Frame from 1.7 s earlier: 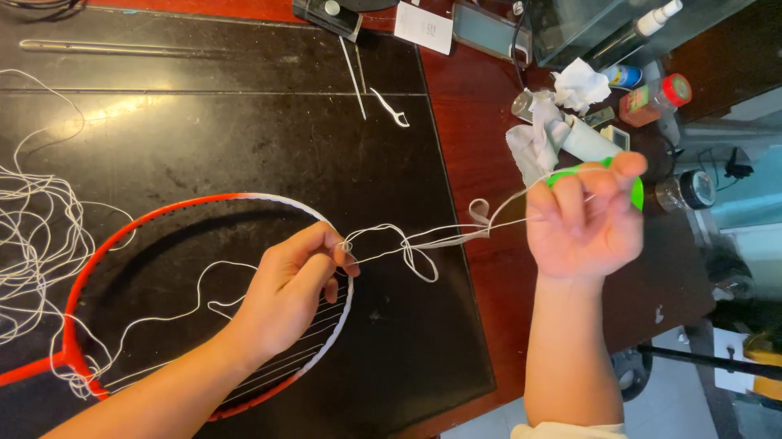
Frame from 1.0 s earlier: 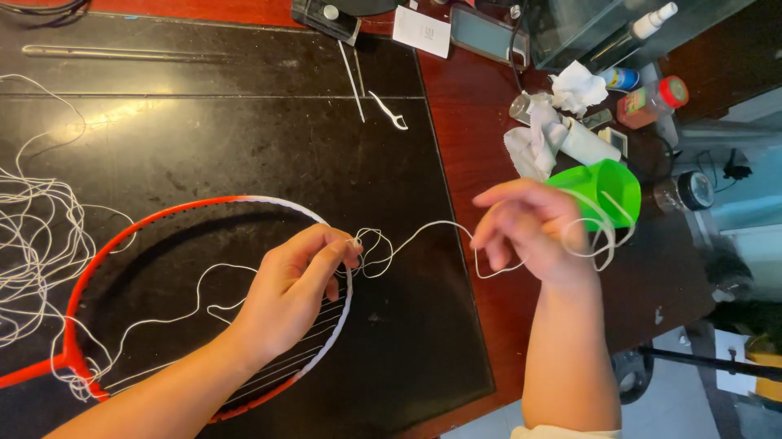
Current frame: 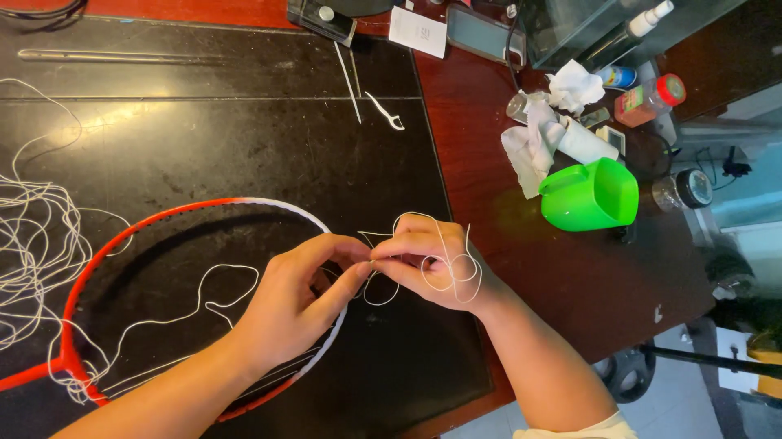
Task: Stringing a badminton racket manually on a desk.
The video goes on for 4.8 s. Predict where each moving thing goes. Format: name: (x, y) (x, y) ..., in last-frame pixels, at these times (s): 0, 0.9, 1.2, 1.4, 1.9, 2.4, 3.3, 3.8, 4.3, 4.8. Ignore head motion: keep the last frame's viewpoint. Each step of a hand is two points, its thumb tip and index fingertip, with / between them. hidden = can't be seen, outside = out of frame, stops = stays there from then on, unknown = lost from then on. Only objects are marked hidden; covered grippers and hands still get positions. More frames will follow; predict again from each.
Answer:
left hand: (363, 270)/(366, 257) (353, 266)/(350, 262) (357, 269)/(351, 265) (360, 273)/(353, 264) (355, 270)/(350, 266) (359, 274)/(355, 266) (359, 272)/(352, 267) (361, 269)/(359, 259) (362, 273)/(368, 258) (360, 275)/(368, 254)
right hand: (377, 268)/(375, 255) (541, 152)/(535, 152) (446, 226)/(442, 212) (378, 267)/(375, 249) (513, 156)/(510, 156) (387, 265)/(384, 238) (665, 155)/(650, 154) (380, 287)/(384, 250) (425, 207)/(430, 206) (390, 264)/(387, 230)

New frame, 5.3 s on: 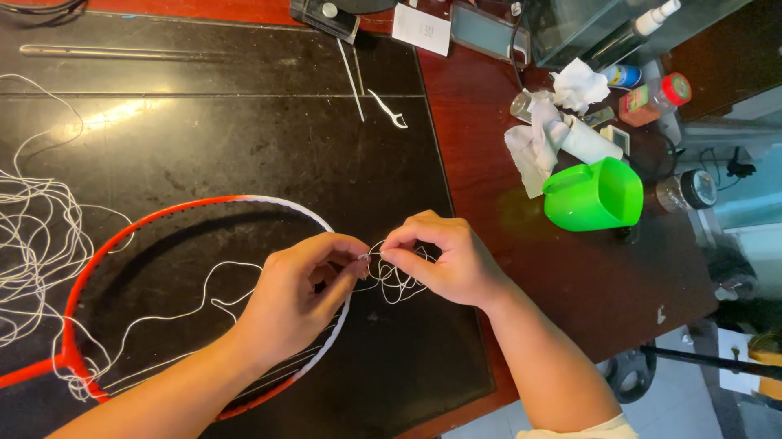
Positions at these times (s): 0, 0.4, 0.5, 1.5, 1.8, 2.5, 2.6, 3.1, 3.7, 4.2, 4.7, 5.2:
left hand: (358, 272)/(364, 257) (358, 273)/(367, 255) (357, 272)/(362, 254) (359, 277)/(360, 259) (359, 277)/(360, 261) (354, 277)/(354, 262) (352, 277)/(350, 262) (347, 267)/(341, 253) (358, 274)/(350, 243) (351, 283)/(350, 268) (365, 287)/(359, 262) (335, 260)/(333, 229)
right hand: (388, 256)/(390, 250) (385, 255)/(388, 251) (389, 256)/(394, 253) (382, 271)/(390, 266) (378, 268)/(384, 265) (374, 266)/(379, 262) stops

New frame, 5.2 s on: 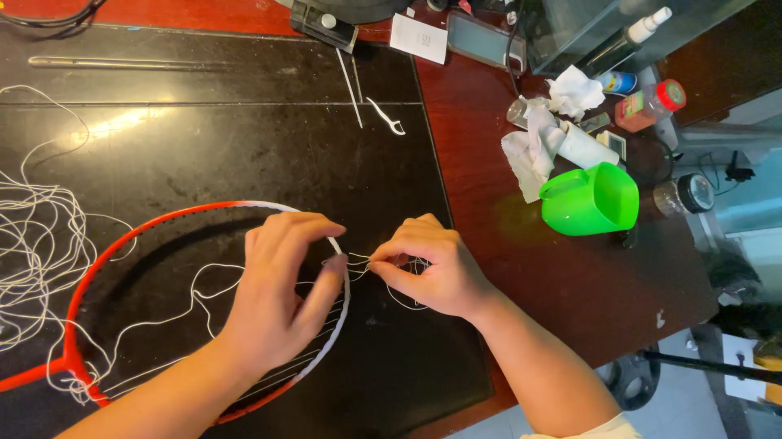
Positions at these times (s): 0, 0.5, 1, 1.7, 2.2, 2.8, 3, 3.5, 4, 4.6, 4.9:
left hand: (338, 263)/(336, 232) (300, 228)/(298, 223) (360, 281)/(369, 258) (359, 284)/(370, 257) (246, 195)/(245, 192) (365, 283)/(361, 270) (276, 220)/(284, 220) (366, 284)/(373, 262) (255, 204)/(245, 192) (364, 295)/(373, 271) (335, 273)/(346, 251)

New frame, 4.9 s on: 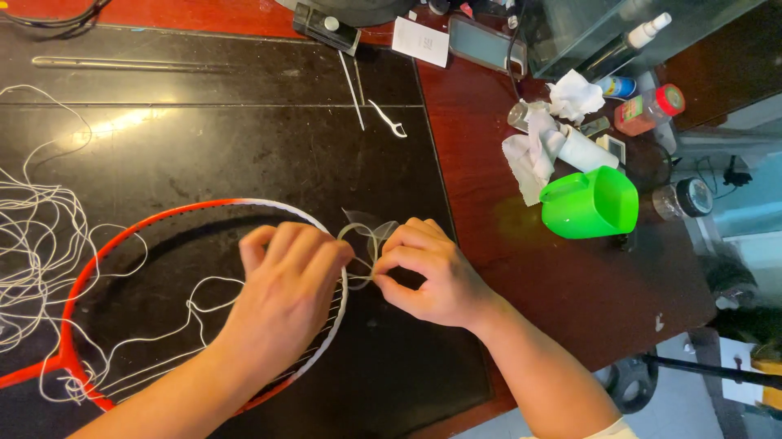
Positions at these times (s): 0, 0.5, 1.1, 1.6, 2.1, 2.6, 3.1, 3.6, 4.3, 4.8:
red and white badminton racket: (197, 309) (197, 309) (197, 309) (197, 309) (197, 309) (197, 309) (194, 307) (195, 308) (203, 301) (181, 296)
long white racket string: (37, 256) (38, 253) (40, 255) (38, 256) (39, 257) (37, 255) (39, 256) (39, 259) (24, 244) (0, 226)
left hand: (334, 273)/(346, 251) (329, 273)/(333, 239) (241, 191)/(242, 185) (362, 294)/(369, 265) (362, 283)/(359, 268) (352, 282)/(351, 268) (352, 274)/(360, 243) (354, 293)/(352, 281) (327, 284)/(326, 265) (330, 263)/(321, 263)
right hand: (380, 279)/(385, 274) (381, 278)/(388, 274) (378, 279)/(384, 277) (386, 266)/(378, 259) (382, 278)/(375, 254) (401, 268)/(398, 257) (560, 216)/(561, 182) (645, 197)/(662, 183) (469, 203)/(477, 199) (344, 285)/(315, 233)

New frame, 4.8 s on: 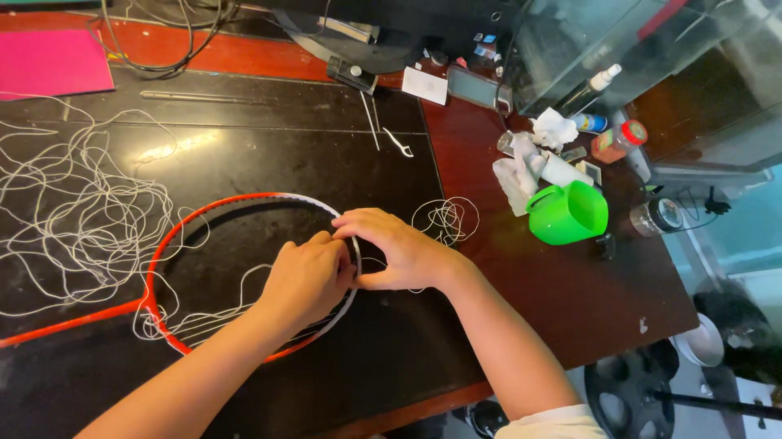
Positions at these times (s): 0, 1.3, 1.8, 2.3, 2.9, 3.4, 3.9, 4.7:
red and white badminton racket: (232, 278) (259, 310) (253, 318) (241, 318) (240, 317) (232, 311) stops
long white racket string: (108, 219) (131, 221) (109, 230) (110, 218) (101, 236) (81, 220) (104, 229) (115, 215)
left hand: (348, 267)/(340, 267) (327, 290)/(332, 273) (274, 251)/(274, 241) (164, 194)/(146, 157) (331, 288)/(321, 277) (176, 180)/(157, 186) (320, 288)/(312, 273) (90, 153)/(82, 162)
right hand: (360, 283)/(337, 236) (339, 278)/(341, 270) (335, 280)/(337, 274) (333, 278)/(336, 275) (338, 277)/(338, 273) (336, 280)/(343, 280) (336, 277)/(336, 274) (335, 284)/(334, 282)

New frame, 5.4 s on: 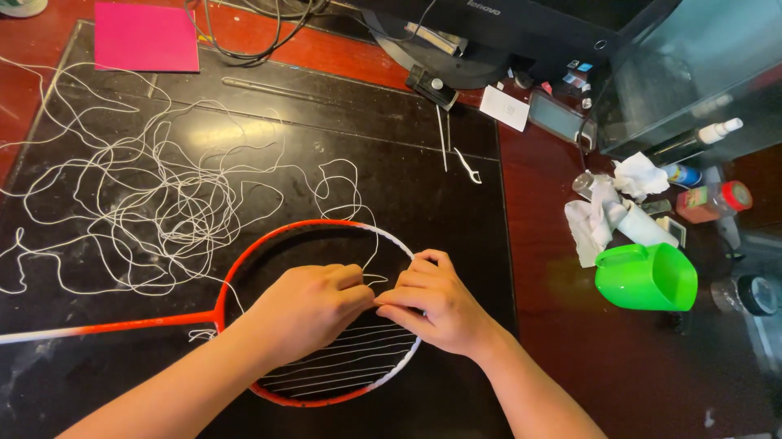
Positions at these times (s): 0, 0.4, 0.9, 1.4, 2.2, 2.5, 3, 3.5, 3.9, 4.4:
red and white badminton racket: (276, 315) (273, 316) (270, 318) (253, 320) stops
long white racket string: (183, 213) (173, 200) (180, 210) (192, 199) (198, 214) (199, 220) stops
left hand: (364, 311)/(361, 303) (283, 210)/(277, 202) (358, 312)/(358, 302) (207, 232)/(195, 224) (184, 337)/(174, 328) (184, 331)/(179, 323) (165, 331)/(135, 326) (214, 361)/(211, 347) (220, 364)/(210, 368) (218, 366)/(210, 372)
right hand: (382, 314)/(386, 307) (388, 309)/(394, 309) (385, 312)/(390, 312) (468, 235)/(454, 241) (277, 344)/(287, 327) (273, 338)/(276, 331) (261, 348)/(253, 339) (251, 348)/(249, 342) (255, 349)/(247, 336) (260, 342)/(252, 333)

